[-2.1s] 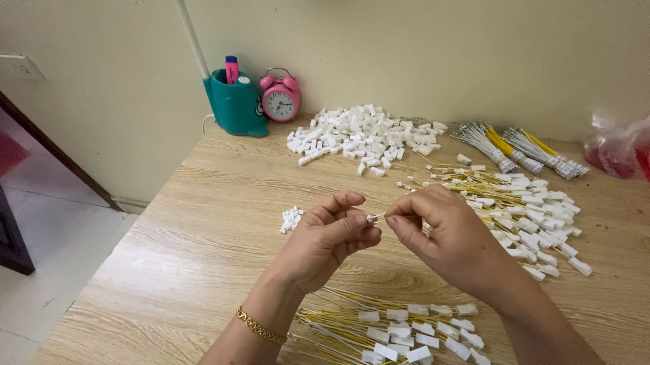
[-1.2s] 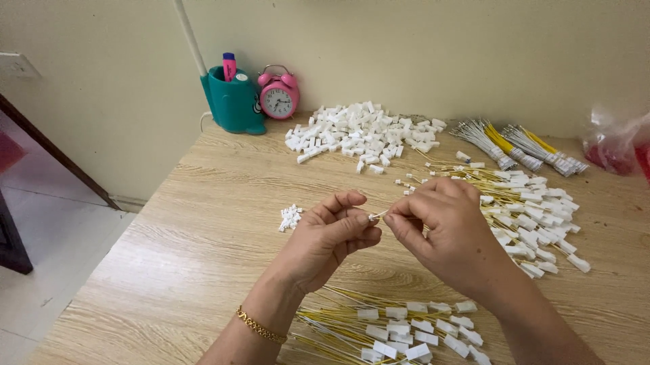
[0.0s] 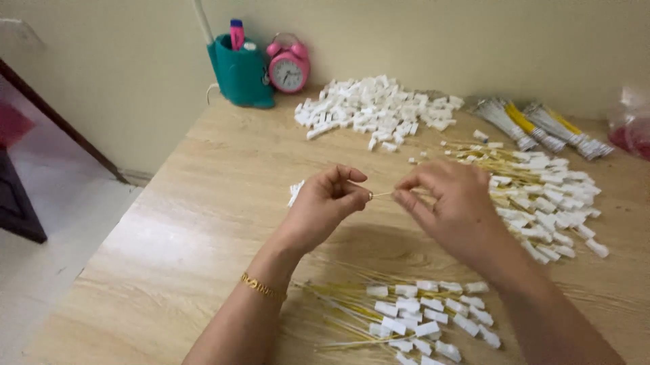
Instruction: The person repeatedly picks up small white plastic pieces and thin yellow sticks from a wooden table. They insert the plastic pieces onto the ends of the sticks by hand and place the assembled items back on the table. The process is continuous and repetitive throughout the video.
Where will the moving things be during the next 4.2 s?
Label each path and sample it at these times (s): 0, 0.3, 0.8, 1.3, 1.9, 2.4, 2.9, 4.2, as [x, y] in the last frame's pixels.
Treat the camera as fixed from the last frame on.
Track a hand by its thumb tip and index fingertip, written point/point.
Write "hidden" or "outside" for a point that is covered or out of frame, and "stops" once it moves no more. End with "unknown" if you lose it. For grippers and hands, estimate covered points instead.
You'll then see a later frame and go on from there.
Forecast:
yellow and white wire pair with white plug: [404, 192] [434, 203] [434, 203] [434, 203] hidden hidden hidden hidden
yellow and white wire pair with white plug: [353, 286] [353, 286] [353, 286] [346, 282] [385, 235] [385, 222] [394, 208] [385, 207]
tiny white connector: [369, 195] [404, 192] [404, 192] [404, 192] hidden hidden hidden hidden
left hand: [366, 194]/[365, 181] [363, 202]/[365, 183] [376, 221]/[380, 209] [377, 219]/[380, 210] [376, 237]/[378, 238] [376, 225]/[382, 211] [363, 199]/[364, 209] [312, 191]/[312, 180]
right hand: [396, 197]/[397, 194] [395, 260]/[401, 271] [390, 289]/[390, 277] [370, 293]/[376, 285] [422, 244]/[428, 246] [388, 224]/[386, 234] [404, 208]/[402, 222] [382, 203]/[383, 221]

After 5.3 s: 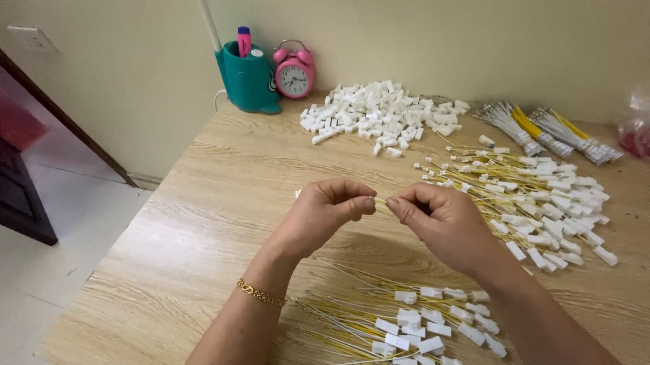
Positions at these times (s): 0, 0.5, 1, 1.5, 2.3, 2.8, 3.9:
tiny white connector: [372, 199] [375, 196] [376, 198] [366, 186] [372, 192] [375, 193] [382, 202]
left hand: [371, 202]/[373, 195] [376, 196]/[377, 193] [376, 201]/[377, 199] [360, 179]/[367, 180] [364, 184]/[373, 183] [367, 187]/[375, 185] [375, 196]/[381, 193]
right hand: [397, 200]/[393, 217] [394, 190]/[387, 192] [399, 197]/[396, 196] [397, 198]/[394, 205] [399, 199]/[393, 210] [399, 202]/[396, 212] [405, 212]/[403, 228]

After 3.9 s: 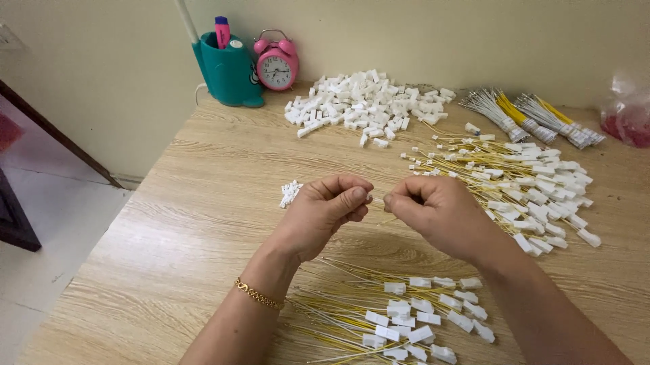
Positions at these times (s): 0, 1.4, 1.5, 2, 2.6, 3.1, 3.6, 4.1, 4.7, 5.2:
yellow and white wire pair with white plug: [396, 203] [387, 198] [385, 197] [390, 191] [394, 192] [394, 193] [393, 202] [399, 210] stops
yellow and white wire pair with white plug: [367, 278] [367, 278] [367, 278] [367, 278] [367, 278] [367, 278] [367, 278] [367, 278] [370, 265] [403, 233]
tiny white connector: [369, 195] [358, 183] [358, 183] [361, 186] [364, 190] [365, 191] [373, 199] hidden hidden [352, 195]
left hand: [362, 190]/[368, 186] [351, 179]/[353, 168] [353, 179]/[355, 167] [355, 181]/[358, 169] [359, 184]/[362, 172] [358, 187]/[361, 174] [367, 195]/[365, 178] [367, 198]/[362, 189] [374, 209]/[381, 201] [378, 238]/[385, 239]
right hand: [391, 205]/[391, 221] [378, 211]/[370, 208] [376, 208]/[370, 206] [386, 196]/[382, 197] [387, 195]/[389, 208] [387, 199]/[389, 211] [382, 205]/[388, 216] [405, 206]/[407, 204] [398, 278]/[400, 274] [446, 238]/[438, 231]

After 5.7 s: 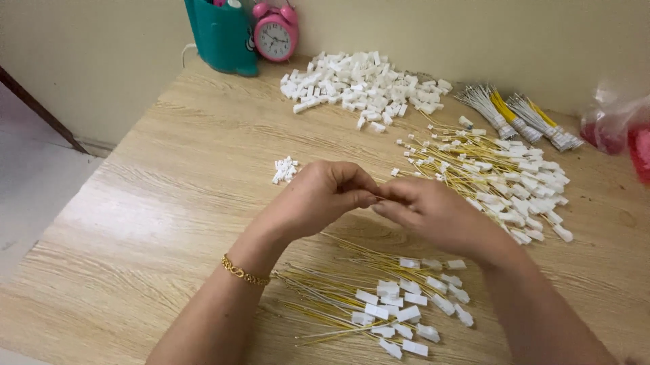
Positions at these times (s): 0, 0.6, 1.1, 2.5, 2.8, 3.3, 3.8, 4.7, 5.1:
yellow and white wire pair with white plug: [381, 199] [379, 188] [384, 193] [398, 194] [405, 193] stops
tiny white connector: hidden hidden hidden [362, 179] [366, 183] [369, 181] [372, 183] stops
left hand: [374, 199]/[380, 190] [363, 191]/[369, 174] [316, 189]/[316, 177] [367, 185]/[361, 174] [367, 190]/[367, 177] [362, 181]/[370, 173] [367, 184]/[374, 176] [369, 186]/[378, 182] [371, 183]/[376, 181]
right hand: [379, 206]/[371, 206] [377, 191]/[373, 201] [384, 200]/[377, 207] [394, 196]/[388, 198] [398, 197]/[390, 199] [409, 191]/[402, 197] [409, 193]/[404, 200] [405, 191]/[402, 196] [400, 189]/[396, 196]

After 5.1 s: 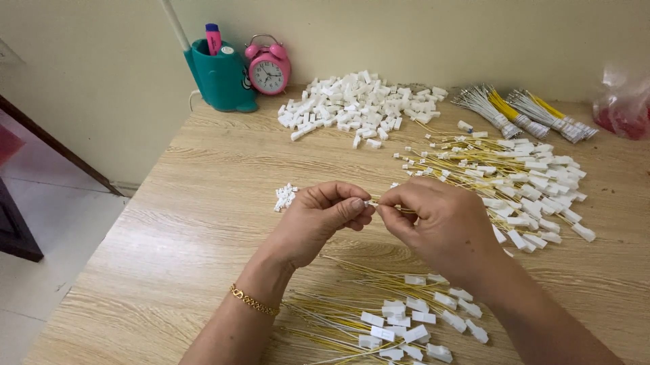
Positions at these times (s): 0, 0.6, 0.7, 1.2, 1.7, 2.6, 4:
left hand: [360, 202]/[366, 200] [360, 199]/[364, 199] [359, 200]/[363, 198] [355, 200]/[361, 196] [357, 199]/[363, 196] [360, 202]/[366, 197] [359, 216]/[366, 213]
right hand: [384, 208]/[380, 215] [388, 216]/[380, 215] [383, 218]/[379, 212] [382, 219]/[386, 222] [381, 208]/[385, 208] [385, 200]/[387, 208] [418, 292]/[417, 282]

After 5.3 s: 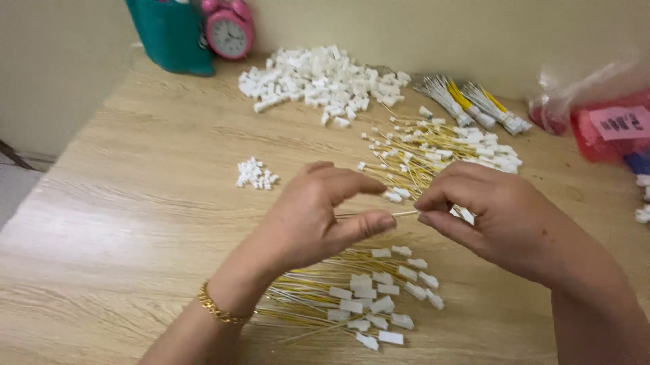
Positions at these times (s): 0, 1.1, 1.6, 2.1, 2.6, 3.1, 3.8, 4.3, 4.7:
yellow and white wire pair with white plug: [404, 213] [346, 178] [343, 175] [349, 179] [345, 185] [360, 176] [365, 176] stops
tiny white connector: hidden hidden hidden hidden hidden [323, 161] [331, 168] [335, 169] [337, 170]
left hand: [393, 227]/[388, 193] [323, 179]/[326, 171] [321, 177]/[325, 167] [264, 166]/[264, 153] [269, 177]/[271, 177] [317, 157]/[326, 150] [323, 162]/[330, 158] [327, 165]/[335, 161] [328, 166]/[337, 162]
right hand: [422, 216]/[424, 216] [343, 178]/[338, 182] [338, 178]/[331, 181] [343, 175]/[334, 181] [343, 188]/[334, 188] [355, 177]/[343, 181] [357, 179]/[351, 178] [362, 174]/[357, 180] [364, 173]/[358, 181]

